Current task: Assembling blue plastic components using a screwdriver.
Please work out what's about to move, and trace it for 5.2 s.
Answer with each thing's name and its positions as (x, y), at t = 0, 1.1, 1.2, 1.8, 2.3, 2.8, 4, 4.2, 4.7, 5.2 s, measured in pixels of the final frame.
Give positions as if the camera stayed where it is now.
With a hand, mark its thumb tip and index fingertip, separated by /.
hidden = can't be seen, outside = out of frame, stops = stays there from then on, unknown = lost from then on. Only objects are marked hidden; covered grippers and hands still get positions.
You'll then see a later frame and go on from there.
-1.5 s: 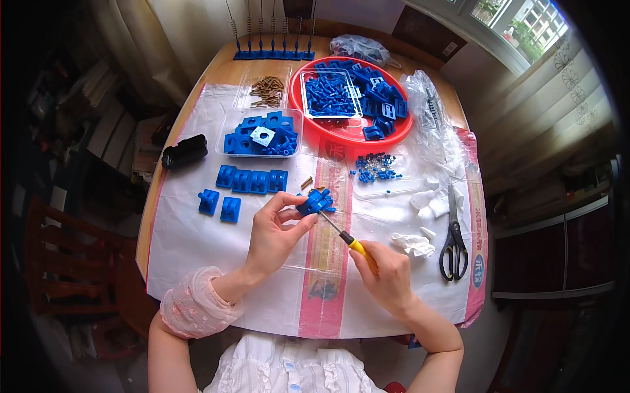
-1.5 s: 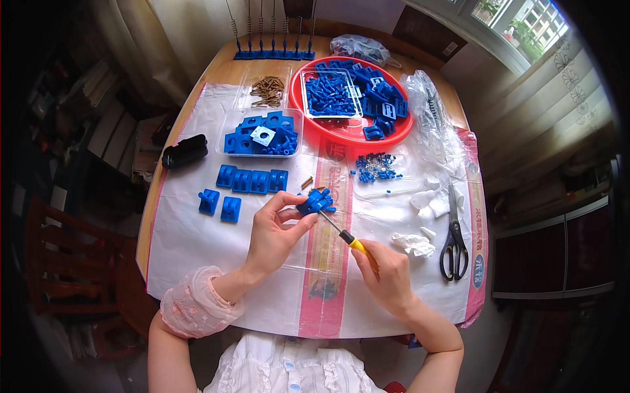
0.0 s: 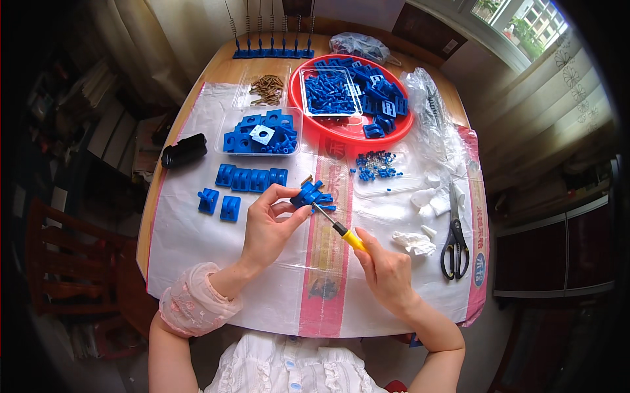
yellow-handled screwdriver: (345, 233) (341, 238) (340, 238) (338, 236) (348, 231) (343, 232) (341, 222) (340, 225) (335, 219) (341, 218)
blue plastic bracket: (307, 196) (300, 200) (300, 199) (296, 200) (306, 194) (304, 193) (299, 189) stops
right hand: (356, 252)/(363, 235) (355, 251)/(353, 251) (356, 248)/(351, 250) (358, 245)/(348, 248) (357, 253)/(367, 243) (356, 253)/(359, 247) (364, 245)/(366, 231) (367, 242)/(365, 235) (367, 242)/(361, 239) (384, 228)/(373, 236)

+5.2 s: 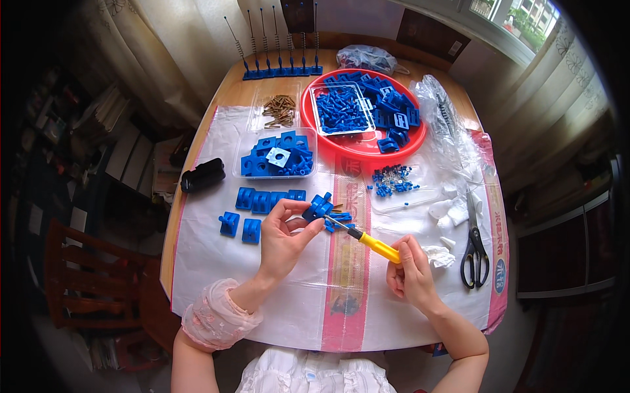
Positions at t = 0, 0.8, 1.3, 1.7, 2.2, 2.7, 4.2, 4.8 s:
right hand: (402, 243)/(392, 251) (397, 245)/(383, 250) (402, 242)/(392, 248) (409, 238)/(396, 247) (403, 241)/(393, 243) (401, 243)/(394, 230) (389, 249)/(385, 258) (376, 269)/(379, 258)

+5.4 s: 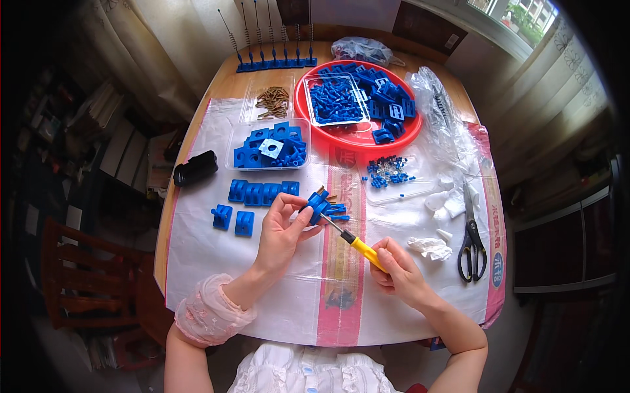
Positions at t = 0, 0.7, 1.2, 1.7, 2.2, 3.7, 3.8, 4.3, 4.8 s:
yellow-handled screwdriver: (352, 240) (365, 240) (368, 245) (367, 238) (369, 239) (371, 254) (371, 254) (373, 252) (402, 227)
blue plastic bracket: (315, 207) (321, 213) (324, 215) (322, 213) (322, 215) (329, 230) (329, 230) (329, 229) (328, 224)
left hand: (309, 208)/(304, 204) (321, 216)/(321, 198) (324, 222)/(324, 199) (321, 216)/(318, 198) (323, 221)/(321, 202) (327, 231)/(327, 218) stops
right hand: (380, 249)/(371, 257) (386, 249)/(384, 243) (391, 244)/(382, 252) (380, 256)/(386, 246) (384, 252)/(384, 249) (379, 266)/(388, 261) (379, 266)/(390, 262) (380, 264)/(389, 257) (399, 247)/(406, 238)

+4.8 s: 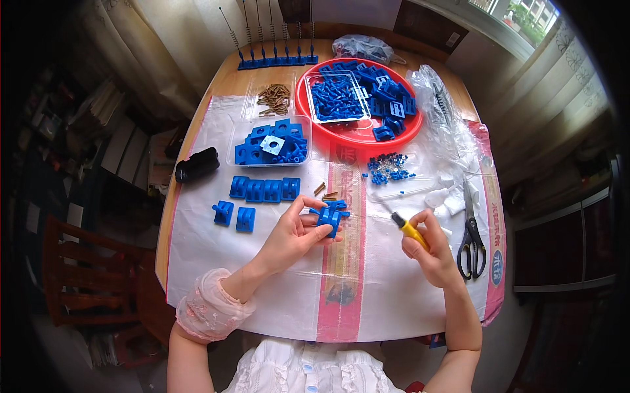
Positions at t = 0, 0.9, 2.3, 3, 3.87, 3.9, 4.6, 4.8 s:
yellow-handled screwdriver: (403, 224) (379, 266) (371, 252) (374, 250) (370, 254) stops
blue plastic bracket: (329, 220) (351, 260) (329, 231) (328, 229) (202, 204) (202, 204) (209, 209) (209, 209)
blue plastic bracket: (245, 219) (245, 219) (245, 219) (245, 219) (245, 219) (245, 219) (247, 219) (258, 222)
left hand: (331, 229)/(328, 210) (355, 272)/(359, 247) (332, 229)/(341, 225) (333, 229)/(342, 222) (203, 201)/(198, 193) (204, 202)/(198, 193) (238, 226)/(238, 209) (255, 232)/(255, 215)
right hand: (400, 243)/(407, 235) (362, 268)/(368, 256) (378, 262)/(381, 250) (376, 258)/(383, 252) (374, 262)/(381, 255) stops

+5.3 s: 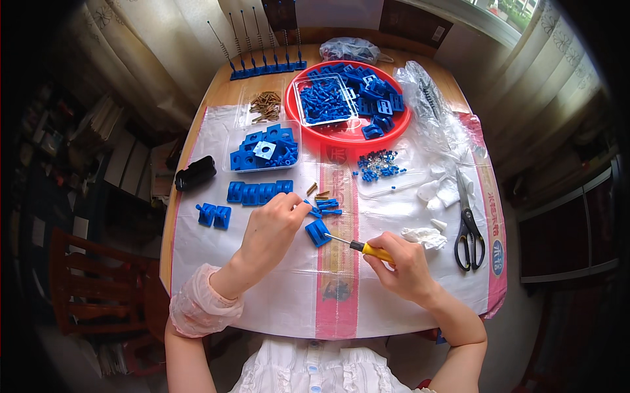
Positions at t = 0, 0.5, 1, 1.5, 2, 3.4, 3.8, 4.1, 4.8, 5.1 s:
yellow-handled screwdriver: (363, 248) (382, 232) (391, 253) (370, 269) (392, 241) (373, 259) (372, 262) (376, 260) (375, 265) (374, 268)
blue plastic bracket: (318, 233) (318, 233) (318, 233) (318, 233) (318, 232) (344, 258) stops
small blue plastic peg: (314, 213) (323, 221) (352, 252) (361, 265) (380, 240) (354, 249) stops
left hand: (301, 217)/(305, 210) (315, 229)/(313, 223) (348, 258)/(344, 248) (358, 273)/(355, 250) (324, 247)/(310, 222) (350, 272)/(353, 247) (348, 269)/(356, 247) (351, 265)/(359, 249) (350, 262)/(357, 254) (349, 263)/(356, 255)
right hand: (369, 255)/(375, 248) (379, 240)/(383, 230) (367, 258)/(367, 247) (363, 269)/(363, 259) (371, 246)/(371, 247) (355, 263)/(356, 255) (355, 264)/(353, 246) (359, 260)/(358, 249) (356, 265)/(357, 250) (355, 266)/(357, 251)

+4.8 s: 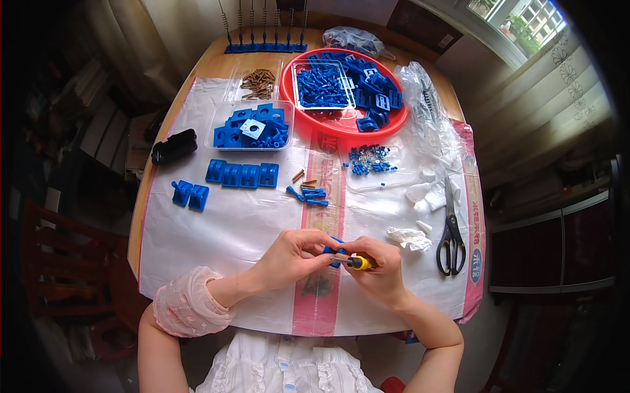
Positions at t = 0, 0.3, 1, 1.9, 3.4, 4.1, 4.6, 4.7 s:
yellow-handled screwdriver: (358, 262) (357, 265) (361, 237) (369, 244) hidden (363, 242) stops
blue plastic bracket: (335, 254) (334, 252) (314, 225) (321, 248) (319, 251) (320, 250) (319, 245) (317, 243)
small blue plastic peg: (337, 241) (336, 242) (302, 206) (315, 227) (319, 236) (319, 230) (318, 223) (317, 222)
brass screw: (309, 182) (309, 182) (309, 182) (309, 182) (309, 182) (322, 176) (334, 171) (344, 191)
left hand: (332, 257)/(340, 249) (331, 258)/(339, 250) (301, 216)/(312, 209) (312, 233)/(327, 234) (311, 237)/(331, 235) (314, 238)/(328, 240) (313, 232)/(328, 234) (312, 230)/(327, 232)
right hand: (339, 260)/(341, 246) (338, 262)/(341, 246) (360, 242)/(366, 235) (363, 248)/(364, 239) (317, 222)/(318, 218) (313, 177)/(311, 178) (333, 176)/(335, 171) (344, 199)/(348, 193)

